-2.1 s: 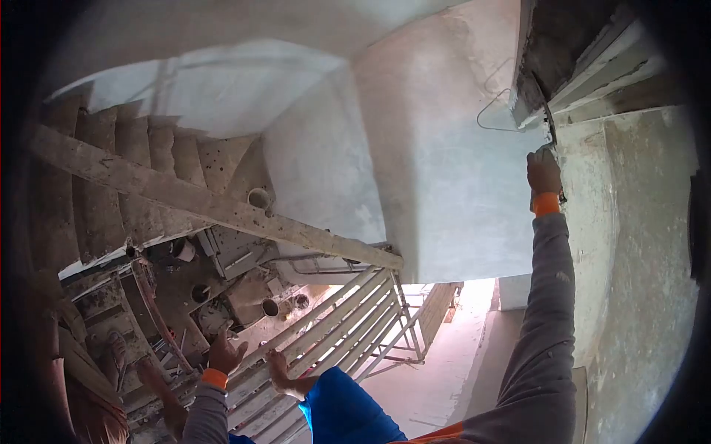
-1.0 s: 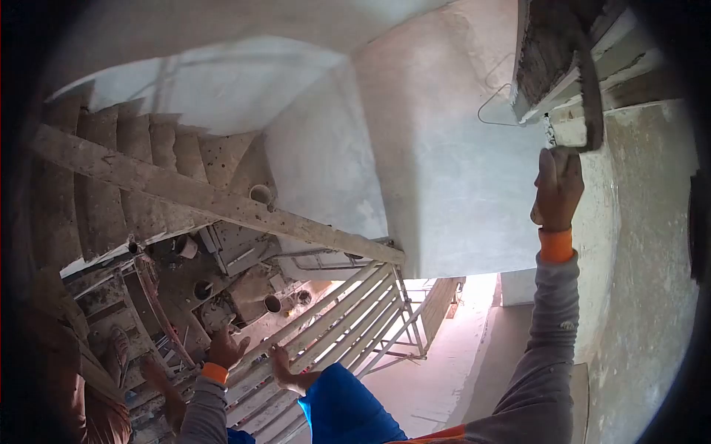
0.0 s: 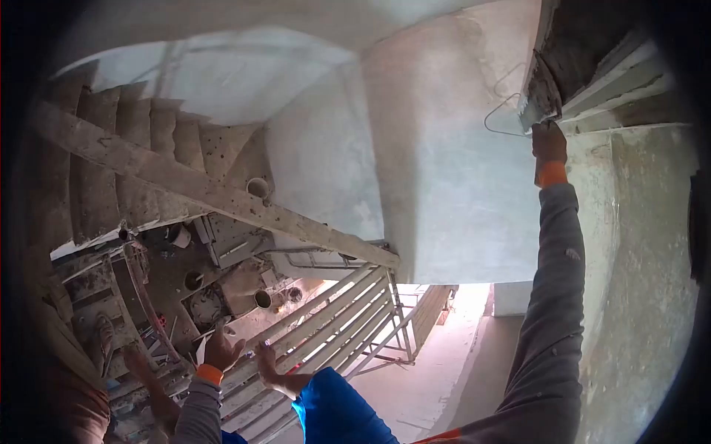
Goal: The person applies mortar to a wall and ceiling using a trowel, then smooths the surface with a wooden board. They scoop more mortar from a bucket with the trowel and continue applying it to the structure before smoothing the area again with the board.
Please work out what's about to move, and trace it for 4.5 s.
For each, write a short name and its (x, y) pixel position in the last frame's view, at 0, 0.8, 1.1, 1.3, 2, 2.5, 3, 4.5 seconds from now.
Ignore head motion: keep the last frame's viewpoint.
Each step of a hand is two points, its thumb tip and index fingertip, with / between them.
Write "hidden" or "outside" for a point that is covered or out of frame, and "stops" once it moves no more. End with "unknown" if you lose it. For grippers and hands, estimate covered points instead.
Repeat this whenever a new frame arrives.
metal trowel with wooden handle: (542, 94) (546, 126) (552, 122) (559, 127) (539, 110) (548, 128) (577, 91) (303, 434)
left hand: (242, 343)/(224, 320) (241, 345)/(224, 321) (241, 345)/(222, 322) (240, 345)/(222, 321) (243, 345)/(227, 321) (244, 346)/(225, 323) (241, 345)/(220, 322) (204, 363)/(189, 335)
right hand: (534, 123)/(544, 125) (530, 162)/(534, 164) (530, 156)/(538, 156) (532, 162)/(539, 159) (528, 135)/(531, 142) (532, 150)/(539, 151) (562, 149)/(565, 151) outside

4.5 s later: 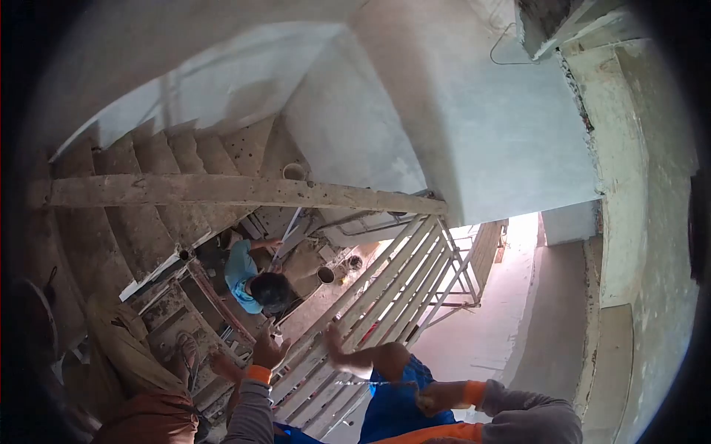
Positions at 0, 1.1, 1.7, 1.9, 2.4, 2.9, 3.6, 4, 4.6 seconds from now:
metal trowel with wooden handle: (389, 383) (265, 203) (262, 257) (282, 254) (298, 235) (288, 239) (279, 253) (270, 229) (268, 213)
left hand: (290, 342)/(271, 320) (265, 361)/(243, 346) (293, 348)/(271, 333) (277, 322)/(253, 303) (277, 305)/(249, 288) (290, 327)/(274, 311) (290, 335)/(274, 319) (253, 425)/(230, 428) outside
right hand: (424, 413)/(428, 407) (279, 219)/(286, 207) (281, 293)/(279, 283) (291, 284)/(294, 276) (304, 269)/(306, 259) (296, 270)/(297, 264) (285, 272)/(285, 259) (280, 254)/(281, 244) (280, 249)/(282, 234)

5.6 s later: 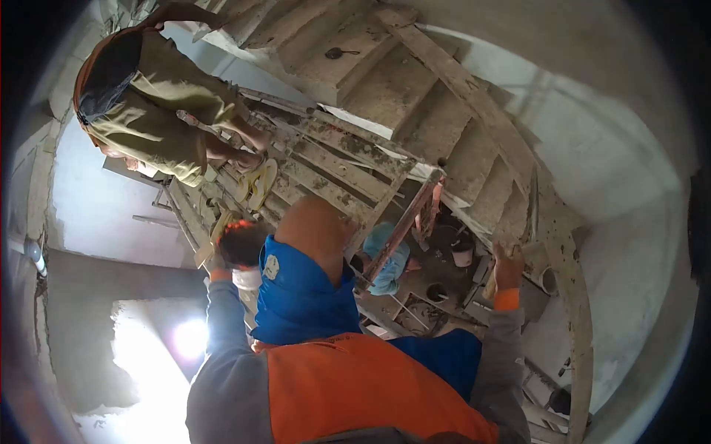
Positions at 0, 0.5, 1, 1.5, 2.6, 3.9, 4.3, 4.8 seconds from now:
metal trowel with wooden handle: (532, 216) (552, 214) (526, 190) (455, 132) (466, 84) (482, 83) (496, 95) (502, 99)
mortar bucket: (249, 251) (268, 110) (369, 79) (368, 84) (369, 86) (370, 90) (370, 82) (371, 83)
left hand: (214, 241)/(221, 239) (223, 104)/(225, 108) (351, 61)/(343, 71) (358, 73)/(353, 69) (353, 74)/(348, 72) (354, 76)/(349, 75) (354, 69)/(355, 67) (356, 62)/(355, 69)
right hand: (498, 240)/(501, 244) (513, 240)/(521, 239) (476, 210)/(488, 213) (416, 156)/(429, 158) (447, 110)/(451, 115) (479, 106)/(484, 109) (482, 104)/(495, 107) (483, 105)/(499, 110)

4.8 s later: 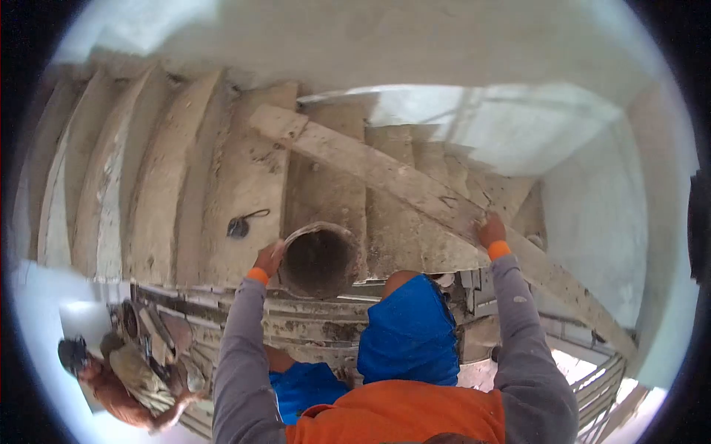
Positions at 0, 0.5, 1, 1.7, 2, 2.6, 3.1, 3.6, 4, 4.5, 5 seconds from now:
metal trowel with wooden handle: (487, 202) (482, 196) (479, 183) (354, 260) (343, 257) (330, 261) (340, 262) (327, 272) (334, 265) (374, 258) hidden
mortar bucket: (319, 261) (320, 259) (322, 258) (328, 259) (335, 265) (334, 259) (336, 263) (331, 265) (329, 261) (327, 255) (332, 251)
left hand: (283, 245)/(283, 247) (287, 240)/(284, 246) (294, 231)/(293, 234) (301, 227)/(294, 231) (316, 234)/(312, 241) (317, 229)/(311, 234) (319, 231)/(312, 236) (312, 232)/(307, 240) (300, 219)/(298, 229) (289, 216)/(296, 229) (299, 212)/(302, 222)
right hand: (472, 223)/(486, 216) (473, 219)/(487, 213) (470, 222)/(487, 219) (394, 281)/(402, 273) (356, 283)/(360, 276) (342, 285)/(342, 279) (359, 274)/(362, 272) (346, 286)/(348, 280) (361, 292)/(366, 279) (385, 291)/(397, 272) unknown

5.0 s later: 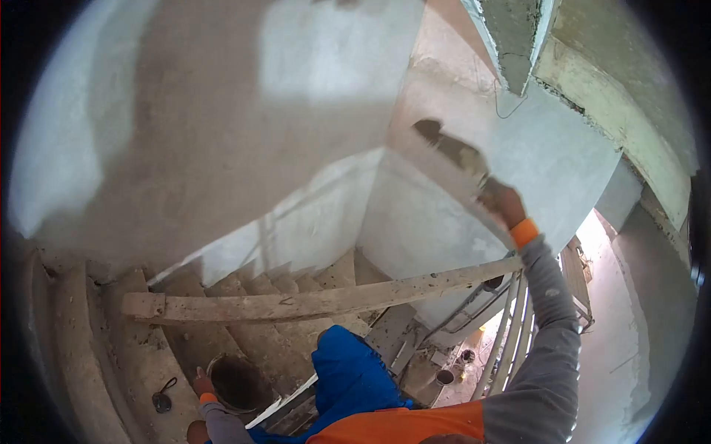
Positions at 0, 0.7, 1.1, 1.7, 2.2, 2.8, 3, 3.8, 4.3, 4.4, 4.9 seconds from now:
metal trowel with wooden handle: (458, 153) (519, 63) (520, 54) (526, 52) (534, 49) (530, 76) (534, 64) (555, 70) (527, 61) (531, 62) (545, 67)
right hand: (477, 196)/(485, 184) (538, 97)/(545, 96) (543, 90)/(548, 91) (548, 88)/(555, 89) (554, 87)/(562, 88) (548, 110)/(556, 110) (556, 102)/(564, 102) (573, 104)/(577, 103) (542, 96)/(550, 97) (547, 98)/(555, 97) (561, 114)/(568, 113)

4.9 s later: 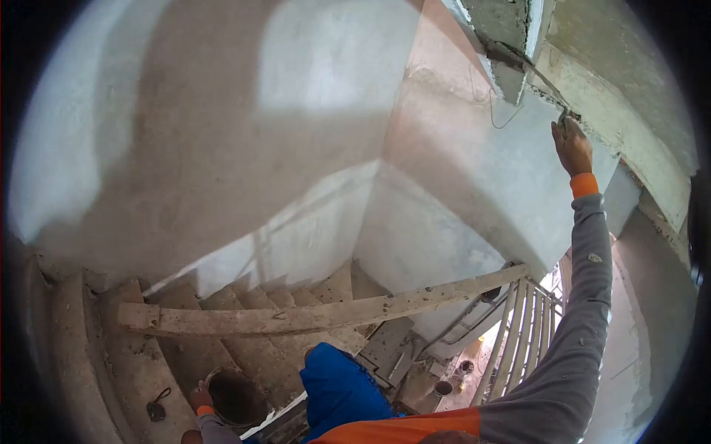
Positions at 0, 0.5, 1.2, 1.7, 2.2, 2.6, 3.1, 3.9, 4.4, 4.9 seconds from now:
metal trowel with wooden handle: (538, 75) (539, 76) (534, 58) (518, 82) (526, 62) (528, 83) (542, 84) (540, 55) (530, 56) (542, 51)
right hand: (555, 125)/(563, 123) (566, 124)/(572, 124) (560, 104)/(569, 104) (532, 113)/(540, 111) (547, 102)/(556, 100) (549, 119)/(557, 118) (559, 131)/(567, 128) (568, 109)/(574, 108) (555, 103)/(559, 100) (571, 105)/(579, 104)

